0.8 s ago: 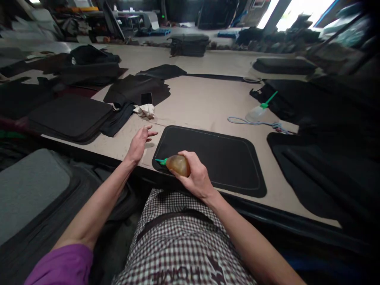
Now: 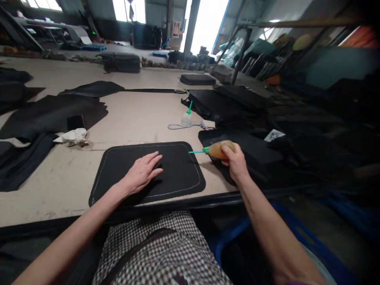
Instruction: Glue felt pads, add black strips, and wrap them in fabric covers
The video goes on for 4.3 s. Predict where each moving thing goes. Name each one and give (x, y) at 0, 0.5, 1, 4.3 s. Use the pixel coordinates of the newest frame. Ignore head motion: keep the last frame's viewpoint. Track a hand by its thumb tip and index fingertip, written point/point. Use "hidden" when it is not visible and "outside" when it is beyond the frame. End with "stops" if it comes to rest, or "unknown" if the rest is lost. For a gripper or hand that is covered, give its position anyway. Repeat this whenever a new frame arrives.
amber glue bottle with green nozzle: (220, 150) (207, 134) (228, 160) hidden
left hand: (161, 171)/(162, 158) (167, 173)/(167, 161) (166, 174)/(166, 161) outside
right hand: (223, 145)/(223, 143) (200, 136)/(207, 128) (223, 165)/(223, 151) (171, 204)/(169, 200)

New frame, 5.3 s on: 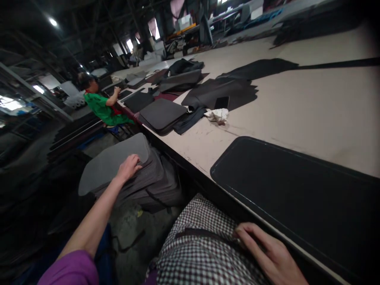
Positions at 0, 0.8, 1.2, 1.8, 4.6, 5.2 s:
grey felt pad: (112, 163) (107, 164) (109, 162) (110, 162) (69, 170) (194, 186)
left hand: (142, 166)/(141, 163) (132, 155)/(133, 156) (134, 157)/(136, 158) (143, 151)/(143, 153) (122, 150)/(126, 149) unknown
right hand: (240, 235)/(235, 233) (222, 215)/(221, 222) (158, 168)/(159, 169) (148, 162)/(144, 151) (143, 142)/(140, 146) (199, 162)/(193, 142)

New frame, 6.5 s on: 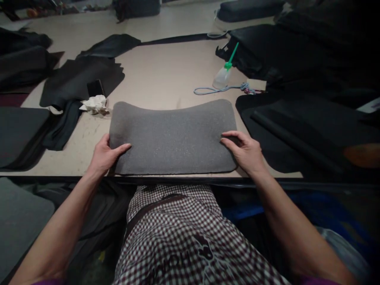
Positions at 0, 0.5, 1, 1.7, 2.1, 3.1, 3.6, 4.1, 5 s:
amber glue bottle with green nozzle: (363, 155) (363, 155) (363, 155) (363, 155) (363, 155) (363, 155) (363, 155) outside (158, 124)
grey felt pad: (173, 141) (174, 141) (176, 142) (181, 145) (177, 143) (172, 145) stops
left hand: (130, 145)/(122, 135) (132, 145)/(124, 136) (133, 146)/(125, 136) (132, 148)/(120, 131) (124, 147)/(113, 132) (159, 149)/(159, 132) unknown
right hand: (223, 140)/(223, 136) (224, 140)/(224, 136) (225, 141)/(224, 136) (219, 147)/(225, 136) (218, 149)/(215, 142) (180, 163)/(187, 141) (365, 178)/outside outside (143, 122)/(149, 119)

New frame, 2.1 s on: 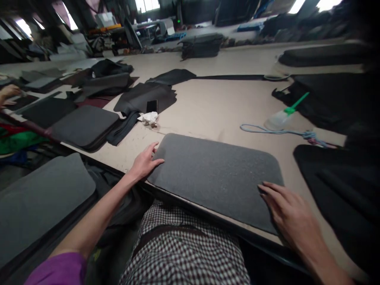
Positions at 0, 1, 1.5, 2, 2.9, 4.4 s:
amber glue bottle with green nozzle: outside outside outside outside (199, 149) (189, 135)
left hand: (161, 159)/(157, 144) (191, 172)/(195, 155) unknown
right hand: (263, 198)/(258, 187) (213, 196)/(226, 176) outside unknown

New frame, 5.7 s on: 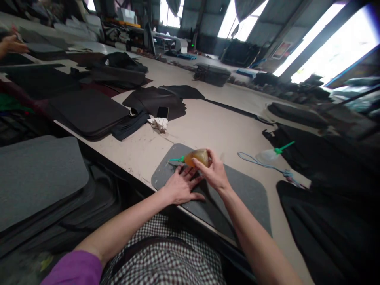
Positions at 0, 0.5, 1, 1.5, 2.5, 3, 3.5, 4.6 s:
amber glue bottle with green nozzle: (197, 158) (199, 146) (236, 160) (304, 200) (354, 223) (194, 185) (206, 192) outside
left hand: (205, 199)/(204, 177) (205, 185)/(201, 166) (202, 185)/(200, 168) (200, 184)/(199, 167) (197, 174)/(199, 164) (166, 177)/(165, 175) (164, 181)/(164, 177) (184, 181)/(184, 177)
right hand: (194, 160)/(199, 152) (197, 147)/(204, 138) (238, 164)/(245, 155) (309, 202)/(321, 196) (370, 224)/(360, 216) (193, 197)/(200, 182) (207, 208)/(211, 189) outside

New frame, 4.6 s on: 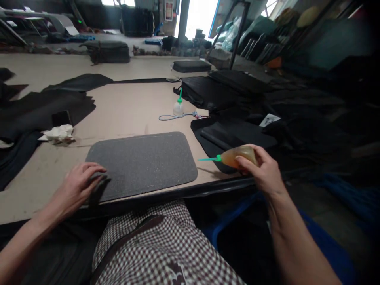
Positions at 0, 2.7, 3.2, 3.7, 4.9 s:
amber glue bottle with green nozzle: (239, 157) (188, 121) stops
black fabric strip: hidden (16, 155) (16, 151) outside (162, 170)
left hand: (103, 178)/(107, 173) (6, 153)/(18, 154) (15, 133)/(17, 137) (11, 126)/(6, 110) (153, 136)/(151, 134)

